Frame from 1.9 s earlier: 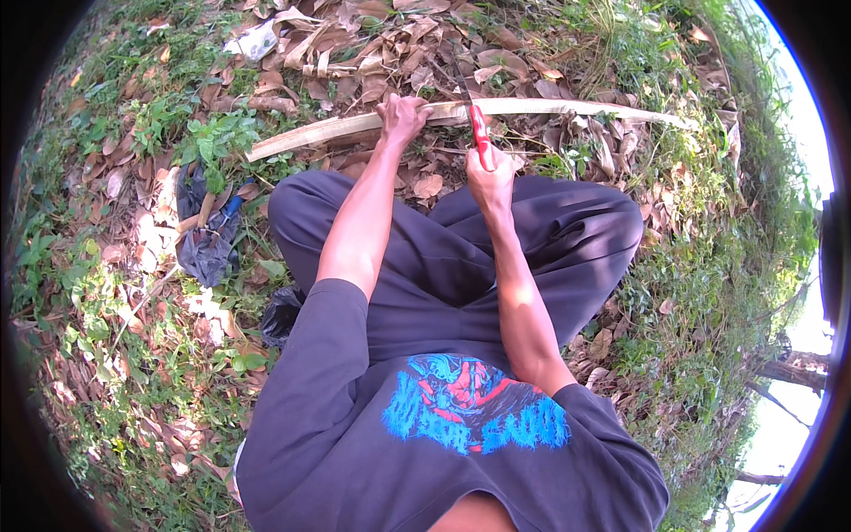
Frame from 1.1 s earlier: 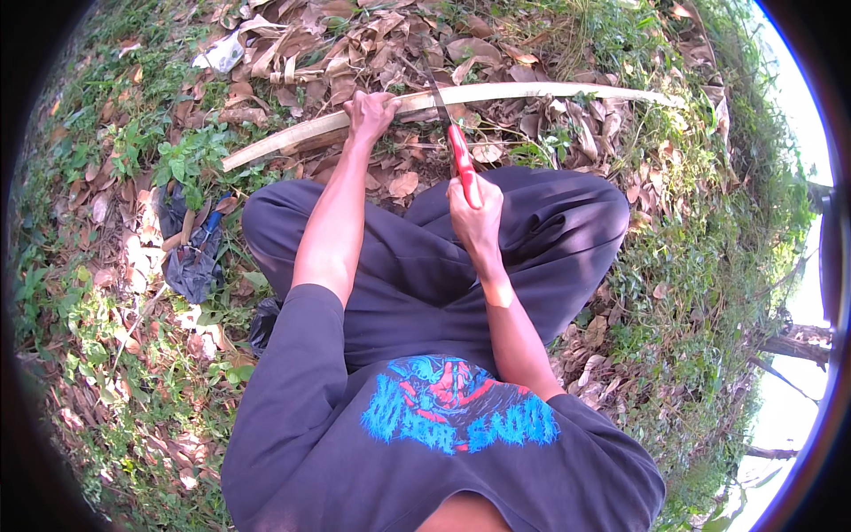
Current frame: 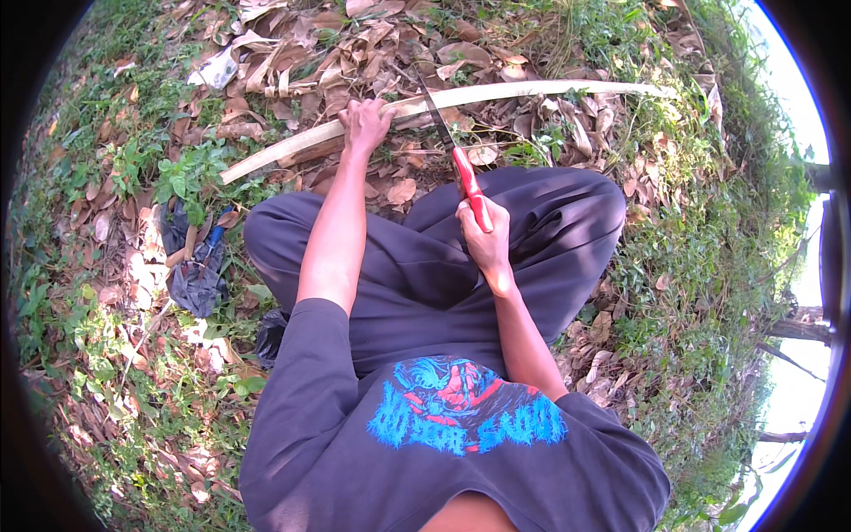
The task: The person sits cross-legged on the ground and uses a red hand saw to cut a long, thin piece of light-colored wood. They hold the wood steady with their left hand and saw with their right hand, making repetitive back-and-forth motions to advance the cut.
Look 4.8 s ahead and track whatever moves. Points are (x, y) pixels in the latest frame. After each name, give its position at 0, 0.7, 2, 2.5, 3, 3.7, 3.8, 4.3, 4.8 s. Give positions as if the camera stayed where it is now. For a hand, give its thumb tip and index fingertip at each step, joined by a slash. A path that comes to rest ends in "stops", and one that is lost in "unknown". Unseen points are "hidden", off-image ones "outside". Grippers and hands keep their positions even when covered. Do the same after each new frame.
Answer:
red-handled hand saw: (457, 154) (441, 164) (421, 171) (431, 169) (458, 154) (453, 155) (454, 155) (452, 139) (447, 150)
left hand: (395, 111)/(383, 103) (407, 122)/(395, 129) (332, 131)/(326, 122) (336, 118)/(329, 105) (362, 100)/(352, 107) (385, 121)/(371, 113) (385, 123)/(371, 114) (388, 119)/(372, 112) (393, 117)/(377, 117)
right hand: (462, 206)/(462, 217) (437, 219)/(439, 223) (409, 222)/(412, 222) (418, 221)/(423, 223) (458, 203)/(457, 205) (456, 201)/(452, 210) (460, 201)/(457, 210) (456, 182)/(454, 192) (449, 191)/(453, 207)

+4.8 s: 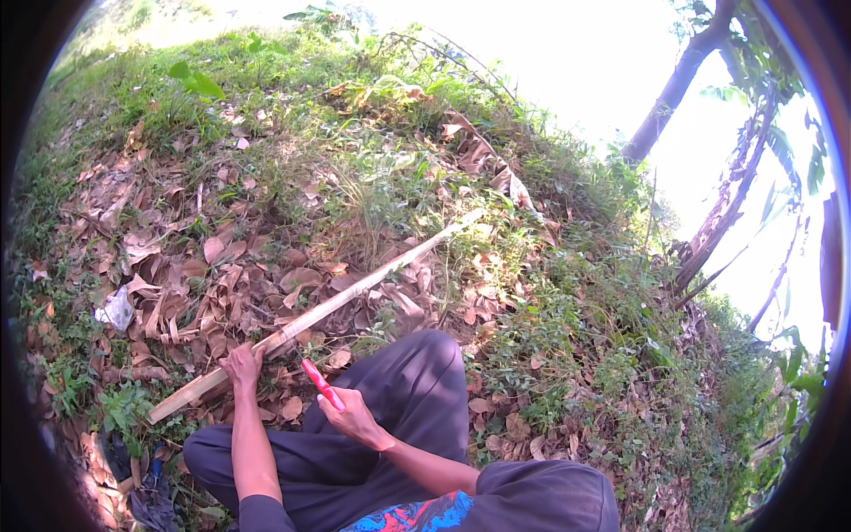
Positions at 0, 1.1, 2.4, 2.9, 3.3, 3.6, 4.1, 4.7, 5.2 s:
red-handled hand saw: (307, 366) (316, 368) (303, 346) (307, 342) (316, 364) (302, 353) (302, 354) (310, 366) (295, 341)
right hand: (321, 395)/(330, 405) (334, 397)/(336, 410) (320, 373)/(326, 386) (324, 371)/(328, 382) (336, 397)/(342, 407) (317, 383)/(325, 392) (317, 387)/(325, 396) (326, 401)/(330, 410) (312, 373)/(319, 381)

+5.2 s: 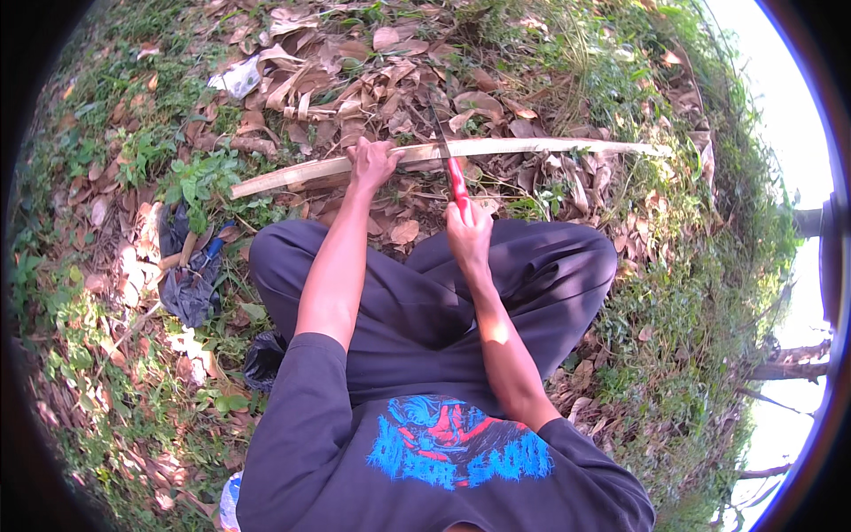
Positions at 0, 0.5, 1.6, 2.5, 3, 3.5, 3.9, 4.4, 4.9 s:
red-handled hand saw: (452, 164) (455, 174) (455, 186) (454, 171) (457, 174) (455, 188) (460, 206) stops
long thin pale wood strip: (457, 148) (459, 146) (455, 146) (457, 146) (447, 143) (442, 142) (440, 143) stops
left hand: (404, 155)/(393, 150) (407, 152)/(394, 147) (402, 148)/(388, 143) (403, 151)/(392, 141) (393, 148)/(382, 141) stops
right hand: (454, 207)/(455, 220) (458, 224)/(455, 234) (454, 235)/(455, 249) (454, 216)/(457, 225) (454, 216)/(458, 224) (447, 235)/(450, 243) (453, 260)/(455, 266) (455, 258)/(458, 267) (455, 256)/(456, 259)

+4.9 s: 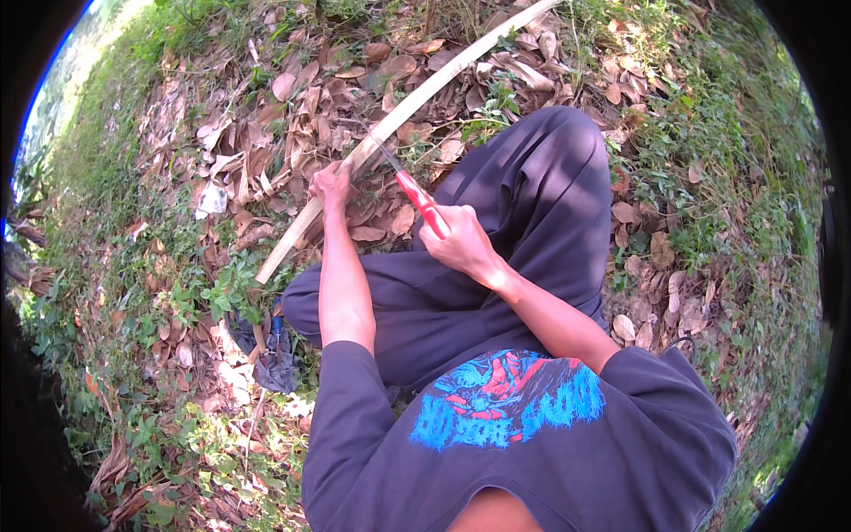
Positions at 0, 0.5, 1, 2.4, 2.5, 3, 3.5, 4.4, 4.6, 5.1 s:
red-handled hand saw: (403, 177) (395, 169) (394, 161) (381, 139) (382, 141) (377, 141) (380, 142) (394, 168) (408, 163) (403, 149)
long thin pale wood strip: (386, 129) (383, 132) (387, 129) (389, 130) (390, 129) (387, 133) (387, 130) (390, 125) (399, 110) (401, 105)
right hand: (428, 222)/(434, 223) (419, 212)/(426, 215) (417, 204)/(425, 207) (399, 171)/(408, 173) (404, 174)/(414, 177) (399, 179)/(407, 181) (405, 179)/(414, 181) (422, 211)/(426, 214) (441, 218)/(444, 224) (437, 199)/(434, 207)

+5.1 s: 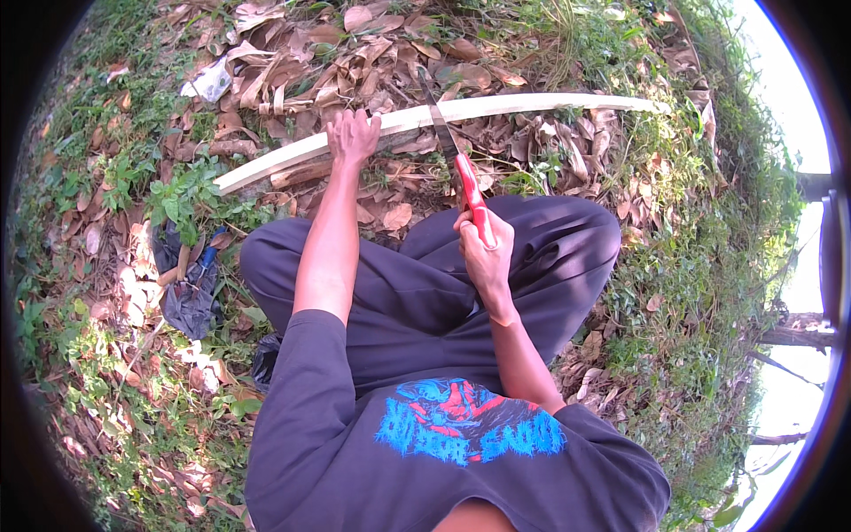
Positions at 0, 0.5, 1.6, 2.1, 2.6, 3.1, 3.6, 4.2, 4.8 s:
red-handled hand saw: (460, 161) (452, 161) (453, 175) (457, 179) (457, 186) (450, 177) (445, 174) (448, 174) (449, 159)
right hand: (465, 224)/(457, 229) (460, 219)/(452, 225) (458, 232)/(452, 240) (463, 237)/(456, 244) (463, 243)/(455, 250) (457, 232)/(449, 241) (448, 233)/(446, 241) (450, 228)/(448, 233) (456, 212)/(452, 216)

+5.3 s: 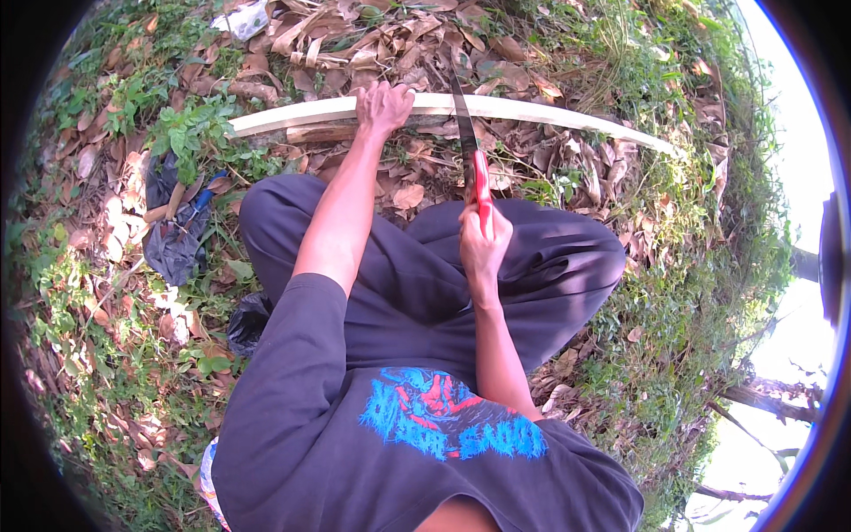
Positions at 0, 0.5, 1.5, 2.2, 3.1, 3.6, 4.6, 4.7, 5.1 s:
red-handled hand saw: (477, 156) (484, 172) (484, 174) (477, 124) (480, 150) (485, 154) (474, 162) (484, 133) (480, 171)
right hand: (467, 212)/(464, 218) (478, 230)/(471, 234) (475, 235)/(470, 243) (471, 168)/(472, 178) (475, 202)/(468, 208) (482, 208)/(472, 214) (467, 220)/(458, 224) (477, 180)/(475, 191) (475, 227)/(465, 234)

